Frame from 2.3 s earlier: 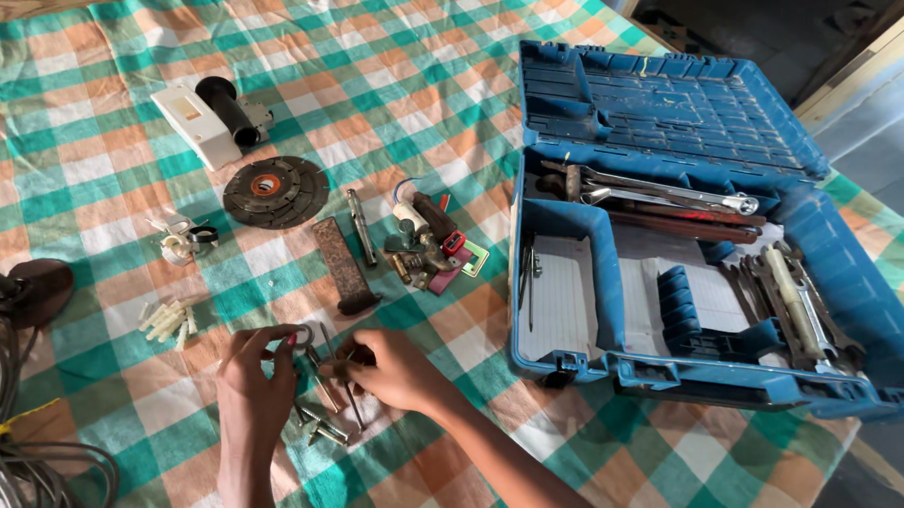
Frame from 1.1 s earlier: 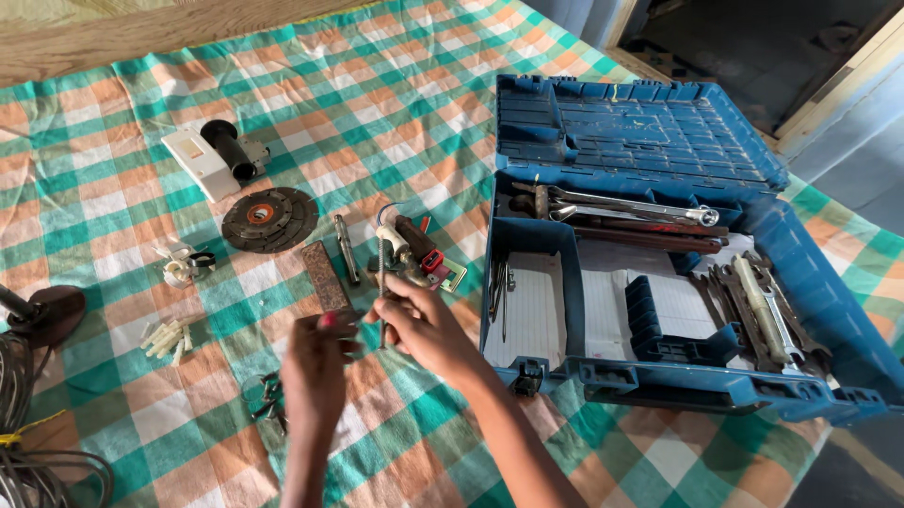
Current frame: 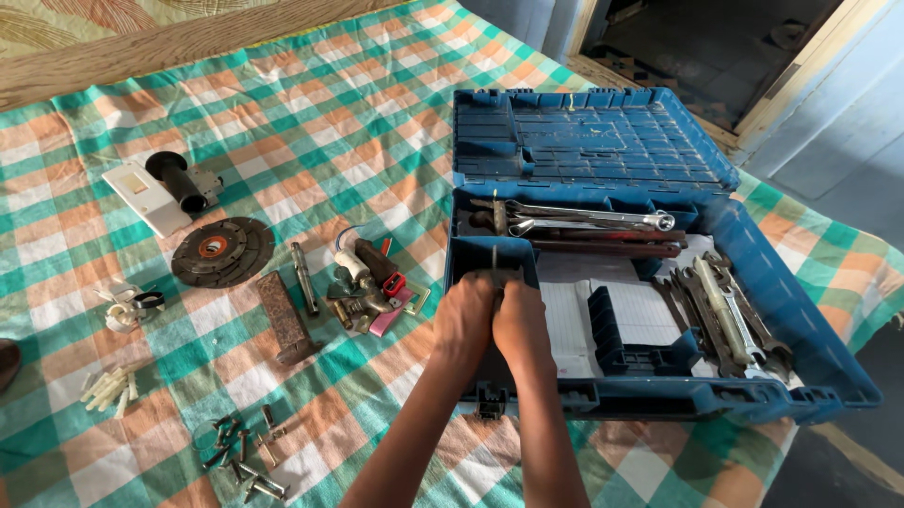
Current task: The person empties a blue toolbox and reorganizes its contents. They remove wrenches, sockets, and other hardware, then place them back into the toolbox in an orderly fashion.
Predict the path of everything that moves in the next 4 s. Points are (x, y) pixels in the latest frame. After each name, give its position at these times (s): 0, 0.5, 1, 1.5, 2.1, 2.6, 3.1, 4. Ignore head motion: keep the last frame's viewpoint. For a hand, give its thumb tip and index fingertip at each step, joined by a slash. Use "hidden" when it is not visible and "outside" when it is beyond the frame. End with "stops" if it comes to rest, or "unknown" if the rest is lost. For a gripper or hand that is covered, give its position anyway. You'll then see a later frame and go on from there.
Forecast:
long thin metal rod: (494, 264) hidden hidden hidden hidden (474, 320) stops
thick silver bolt: (267, 487) (267, 487) (267, 487) (267, 487) (267, 487) (251, 483) (274, 381) (368, 296)
left hand: (488, 295)/(485, 295) (484, 310)/(486, 317) (506, 318)/(513, 257) (515, 318)/(493, 279) (364, 350)/(369, 325) (217, 434)/(196, 430) (245, 399)/(255, 388) (270, 417)/(274, 409)
right hand: (503, 299)/(496, 283) (508, 318)/(499, 315) (529, 277)/(530, 236) (548, 257)/(547, 232) (375, 300)/(364, 268) (242, 500)/(257, 467) (285, 392)/(286, 394) (368, 317)/(362, 300)

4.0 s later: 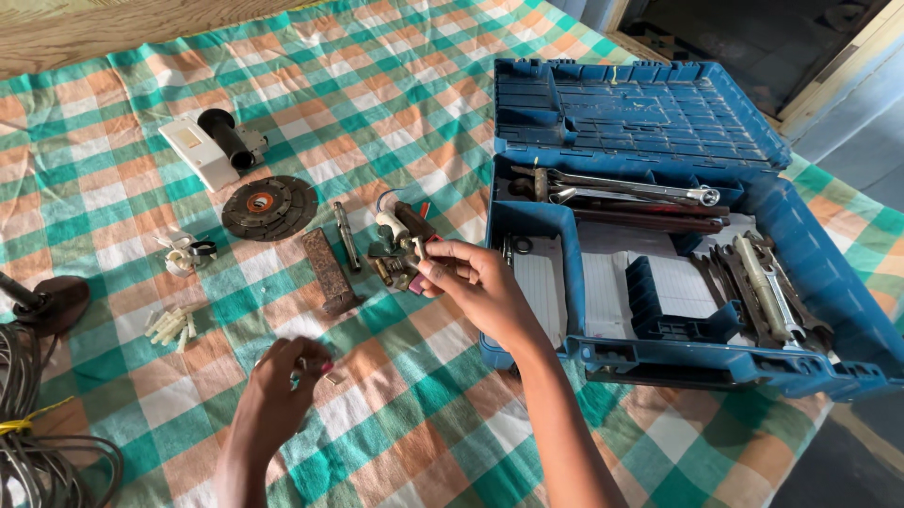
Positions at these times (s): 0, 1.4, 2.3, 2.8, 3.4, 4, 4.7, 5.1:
left hand: (325, 361)/(327, 354) (501, 231)/(495, 209) (248, 366)/(236, 340) (265, 380)/(250, 362) (279, 360)/(277, 356) (262, 357)/(259, 350) (295, 348)/(299, 337) (283, 352)/(274, 339)
right hand: (424, 269)/(416, 254) (542, 220)/(546, 197) (338, 320)/(325, 312) (301, 397)/(294, 358) (294, 400)/(298, 372) (323, 383)/(312, 366) (325, 345)/(317, 335) (324, 353)/(313, 342)

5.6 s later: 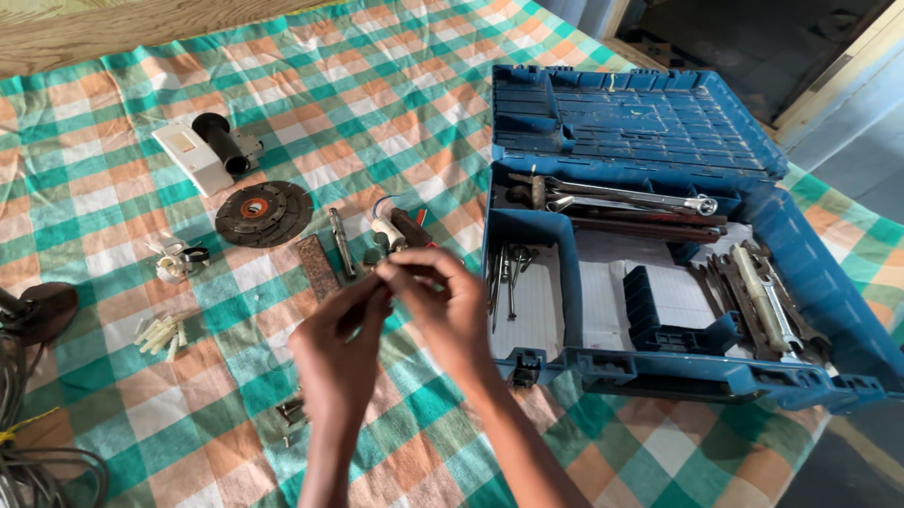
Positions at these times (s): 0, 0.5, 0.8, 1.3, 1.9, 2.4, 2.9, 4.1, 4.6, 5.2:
left hand: (383, 297)/(377, 273) (529, 244)/(534, 242) (530, 235)/(533, 231) (294, 349)/(290, 335) (307, 397)/(313, 376) (325, 357)/(324, 347) (486, 249)/(478, 238) (483, 250)/(479, 222) (304, 346)/(298, 323) (296, 387)/(299, 382)
right hand: (390, 276)/(391, 261) (601, 219)/(595, 205) (590, 223)/(582, 211) (379, 303)/(367, 292) (323, 405)/(329, 390) (329, 337)/(328, 327) (497, 235)/(495, 217) (474, 245)/(477, 207) (314, 357)/(295, 320) (298, 402)/(306, 394)

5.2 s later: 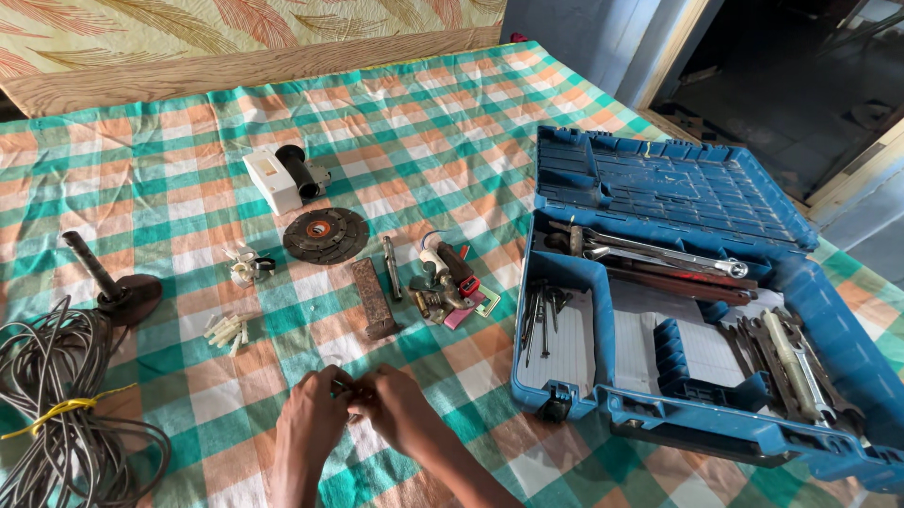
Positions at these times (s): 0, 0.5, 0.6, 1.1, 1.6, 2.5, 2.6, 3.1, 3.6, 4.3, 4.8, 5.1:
brown tool with red end: (458, 268) (458, 268) (458, 268) (458, 268) (458, 268) (458, 268) (458, 268) (442, 259) (444, 256) stops
metal tap with white fitting: (438, 274) (438, 274) (438, 274) (438, 274) (438, 274) (438, 274) (438, 274) (422, 261) (426, 258) stops
left hand: (344, 390)/(347, 386) (338, 381)/(343, 367) (340, 378)/(343, 363) (360, 347)/(355, 327) (440, 335)/(425, 293) (511, 343)/(515, 314) (508, 330)/(513, 300) (477, 277)/(469, 256) (479, 271)/(466, 251) (351, 395)/(349, 382) (362, 377)/(367, 372) (453, 318)/(454, 305)
right hand: (350, 401)/(356, 396) (362, 401)/(371, 398) (364, 396)/(373, 396) (373, 340)/(365, 330) (437, 288)/(434, 273) (502, 299)/(518, 308) (510, 299)/(520, 307) (516, 312)/(520, 303) (519, 319)/(525, 295) (382, 394)/(385, 389) (396, 376)/(400, 372) (476, 315)/(469, 303)

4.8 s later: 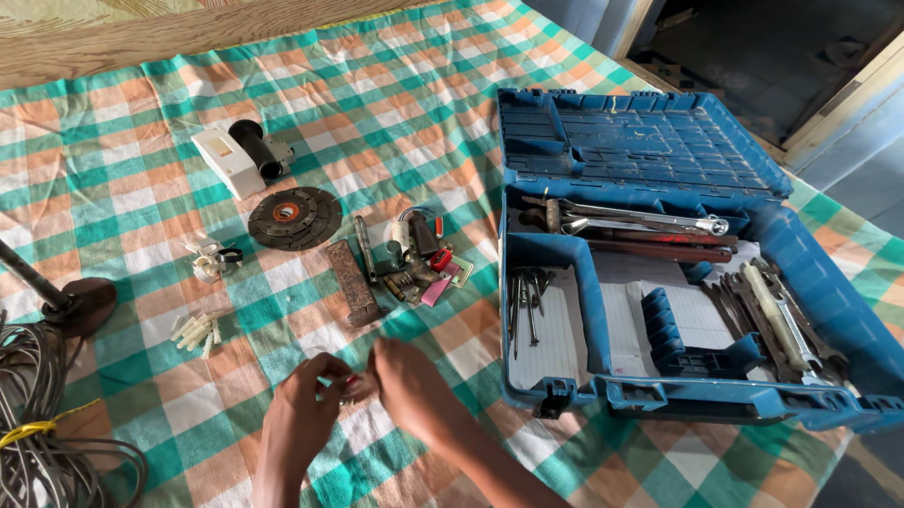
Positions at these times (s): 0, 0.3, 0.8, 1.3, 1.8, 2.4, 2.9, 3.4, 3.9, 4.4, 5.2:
left hand: (340, 378)/(346, 371) (432, 311)/(433, 297) (535, 259)/(530, 245) (318, 361)/(313, 347) (308, 364)/(297, 354) (289, 354)/(287, 347) (548, 257)/(542, 249) (374, 311)/(370, 302) (312, 412)/(300, 399) (307, 413)/(300, 381) (518, 253)/(511, 229)
right hand: (377, 374)/(380, 369) (457, 307)/(449, 294) (567, 272)/(557, 253) (371, 353)/(360, 343) (348, 385)/(334, 364) (456, 311)/(446, 297) (569, 272)/(559, 252) (466, 288)/(454, 267) (323, 406)/(328, 395) (338, 371)/(337, 363) (560, 265)/(555, 246)

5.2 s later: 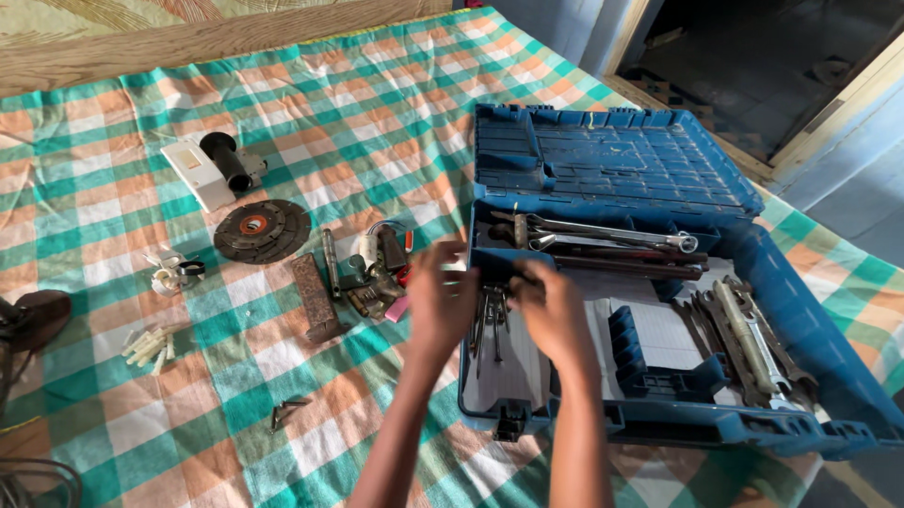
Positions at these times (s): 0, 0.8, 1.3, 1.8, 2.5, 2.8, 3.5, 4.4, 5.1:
left hand: (472, 270)/(464, 246) (268, 418)/(261, 408) (277, 415)/(276, 404) (274, 411)/(264, 406) (341, 343)/(337, 331) (485, 276)/(481, 267) (495, 295)/(498, 288) (488, 307)/(496, 288) (294, 330)/(283, 304)
right hand: (514, 283)/(511, 264) (278, 423)/(278, 405) (283, 422)/(281, 401) (295, 412)/(298, 399) (366, 351)/(372, 344) (493, 278)/(490, 276) (566, 269)/(561, 248) (499, 261)/(496, 244) (310, 339)/(326, 299)

